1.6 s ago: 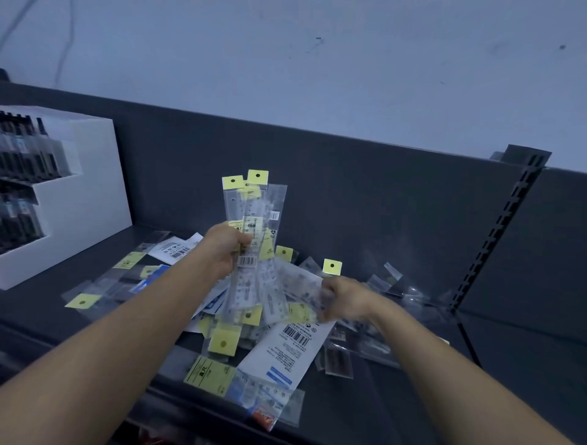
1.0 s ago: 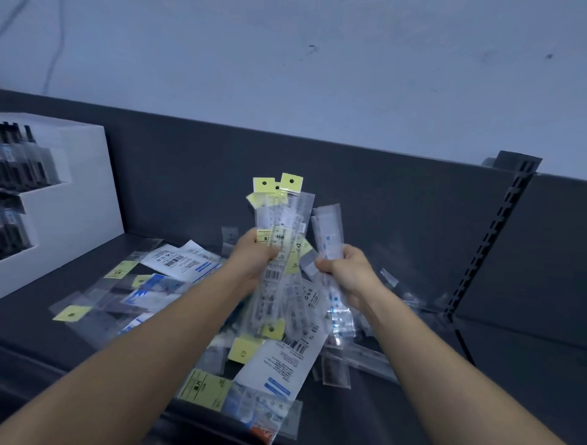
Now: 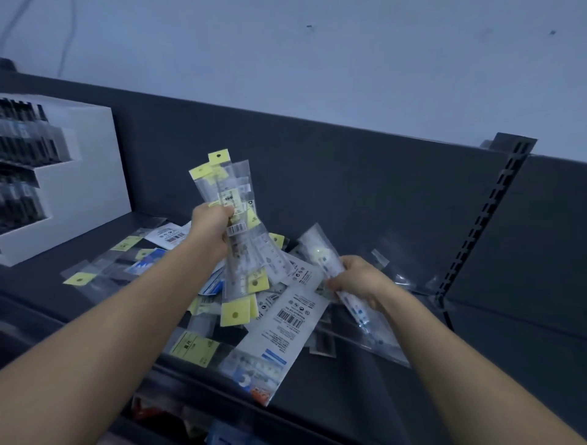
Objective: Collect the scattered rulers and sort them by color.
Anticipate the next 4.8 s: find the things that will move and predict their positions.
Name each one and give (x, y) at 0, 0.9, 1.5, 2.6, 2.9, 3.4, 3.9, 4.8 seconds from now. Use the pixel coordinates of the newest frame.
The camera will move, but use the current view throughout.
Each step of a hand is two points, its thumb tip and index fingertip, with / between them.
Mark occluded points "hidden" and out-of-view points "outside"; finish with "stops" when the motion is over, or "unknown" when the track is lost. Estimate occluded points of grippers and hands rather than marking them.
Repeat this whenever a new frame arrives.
bundle of yellow-tagged rulers: (238, 239) (270, 262) (276, 285) (271, 303) (278, 291) (301, 298) (305, 286) (475, 319)
bundle of clear-sleeved rulers: (341, 284) (366, 319) (358, 329) (331, 282) (366, 256) (396, 301) (398, 279) outside
left hand: (233, 210)/(235, 208) (268, 234)/(269, 230) (277, 254)/(282, 253) (271, 277)/(276, 274) (278, 266)/(277, 253) (307, 274)/(310, 258) (306, 263)/(306, 252) (457, 274)/(450, 253)
right hand: (326, 289)/(324, 277) (344, 314)/(350, 289) (341, 311)/(349, 300) (322, 272)/(326, 268) (357, 247)/(361, 240) (387, 303)/(387, 290) (383, 274)/(384, 260) (559, 297)/(564, 289)

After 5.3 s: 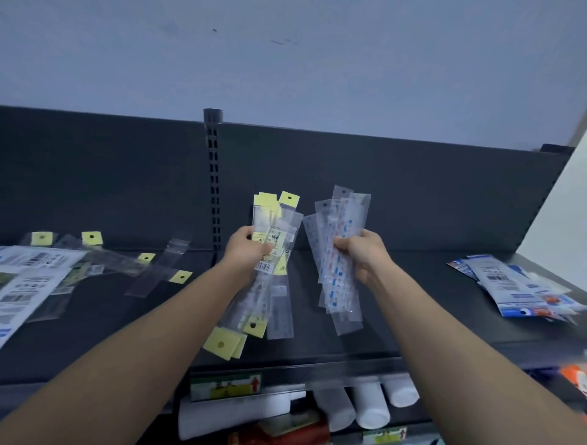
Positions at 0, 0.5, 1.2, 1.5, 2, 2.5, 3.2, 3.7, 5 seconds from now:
bundle of yellow-tagged rulers: (266, 271) (266, 289) (268, 283) stops
bundle of clear-sleeved rulers: (338, 260) (355, 271) (435, 281) (445, 290) (440, 293) (440, 293) hidden hidden hidden
left hand: (271, 247)/(261, 232) (282, 277)/(269, 262) (390, 282)/(385, 275) (399, 288)/(392, 284) (346, 284)/(336, 271) (173, 323)/(156, 310) outside outside outside
right hand: (336, 243)/(336, 236) (341, 265)/(341, 261) (404, 276)/(400, 268) (405, 287)/(409, 278) (368, 271)/(364, 253) (245, 297)/(232, 276) (54, 331)/(70, 305) outside/(4, 272) outside

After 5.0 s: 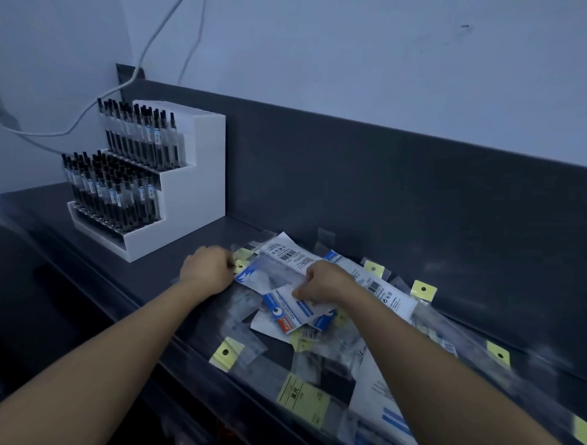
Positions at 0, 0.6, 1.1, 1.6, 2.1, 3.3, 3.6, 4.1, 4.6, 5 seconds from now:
stack of blue-and-white geometry set packs: hidden hidden hidden hidden (395, 253) (392, 275) (399, 280) (450, 291) (441, 311) (456, 322)
white barcoded geometry set pack: (381, 399) (381, 399) (381, 399) (381, 399) (381, 399) (381, 399) (381, 399) (392, 394) (439, 329) hidden
left hand: (226, 267)/(232, 267) (331, 303)/(317, 259) (348, 278)/(334, 276) (326, 300)/(313, 259) (330, 223)/(317, 232) (351, 293)/(353, 284) (367, 284)/(357, 268) (396, 385)/(399, 323) (417, 288)/(406, 254) (406, 383)/(382, 333)
right hand: (292, 292)/(308, 288) (386, 287)/(387, 292) (387, 281)/(395, 286) (391, 298)/(396, 286) (385, 270)/(393, 270) (398, 275)/(394, 267) (407, 281)/(406, 270) (455, 296)/(468, 287) (451, 300)/(440, 294) (452, 316)/(461, 304)

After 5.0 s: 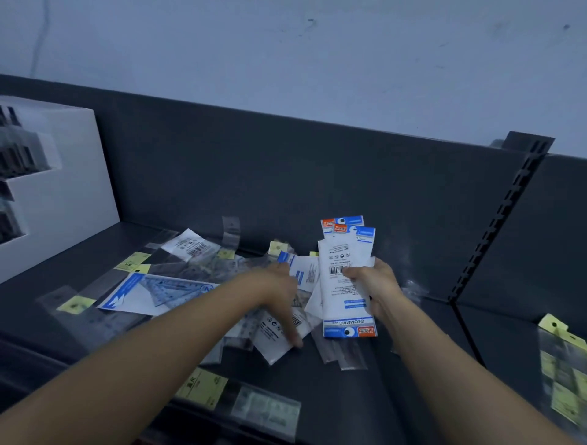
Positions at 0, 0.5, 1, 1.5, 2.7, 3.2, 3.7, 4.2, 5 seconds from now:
stack of blue-and-white geometry set packs: (345, 278) (358, 283) (372, 286) (358, 280) (383, 292) (384, 292) (373, 290) (365, 281) (357, 239)
left hand: (304, 339)/(286, 302) (290, 290)/(285, 292) (286, 223)/(289, 235) (350, 292)/(352, 295) (315, 295)/(302, 276) (311, 297)/(304, 289) (309, 233)/(308, 227) (351, 261)/(353, 233) (326, 270)/(315, 254)
right hand: (340, 273)/(348, 263) (356, 276)/(366, 268) (369, 283)/(378, 275) (368, 250)/(356, 260) (388, 284)/(395, 275) (391, 282)/(396, 274) (375, 282)/(380, 273) (366, 274)/(371, 261) (365, 230)/(377, 222)

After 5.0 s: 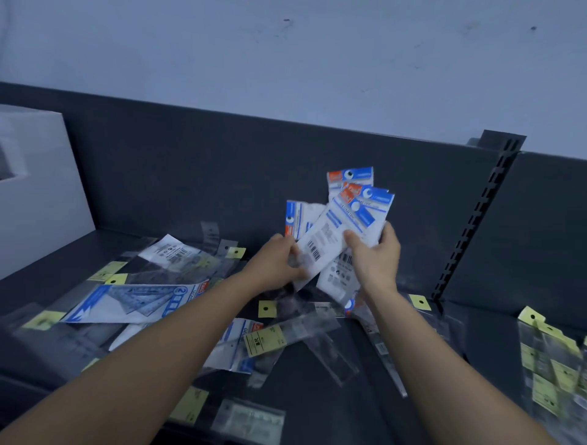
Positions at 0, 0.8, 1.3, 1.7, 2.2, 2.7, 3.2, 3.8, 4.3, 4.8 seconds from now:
stack of blue-and-white geometry set packs: (339, 240) (275, 270) (266, 277) (267, 276) (268, 276) (262, 282) (260, 289) (272, 282) (302, 293) (311, 296)
blue-and-white set square pack: (133, 303) (133, 303) (133, 303) (133, 303) (133, 303) (133, 303) (151, 308) (230, 288) hidden hidden
left hand: (309, 272)/(298, 257) (202, 240)/(200, 237) (195, 258)/(168, 253) (188, 234)/(177, 248) (184, 238)/(175, 250) (196, 210)/(202, 215) (168, 311)/(179, 269) (256, 255)/(248, 262) (218, 352)/(233, 313) (237, 255)/(237, 251)
right hand: (348, 231)/(358, 223) (284, 257)/(289, 247) (275, 266)/(275, 259) (274, 265)/(276, 259) (274, 267)/(277, 260) (272, 262)/(271, 254) (265, 274)/(271, 265) (280, 263)/(282, 256) (309, 276)/(319, 273) (314, 279)/(323, 274)

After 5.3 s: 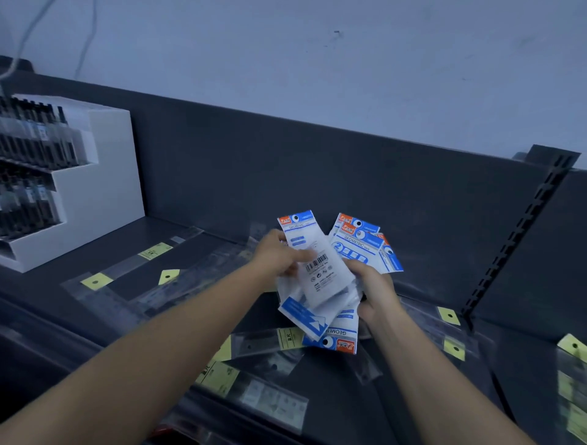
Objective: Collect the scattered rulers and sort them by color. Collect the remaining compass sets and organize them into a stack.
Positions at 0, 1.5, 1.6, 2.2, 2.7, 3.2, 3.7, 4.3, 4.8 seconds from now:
stack of blue-and-white geometry set packs: (330, 283) outside outside hidden hidden outside outside outside outside
left hand: (314, 256)/(297, 244) outside outside outside outside outside outside outside outside
right hand: (336, 266)/(340, 260) outside outside unknown

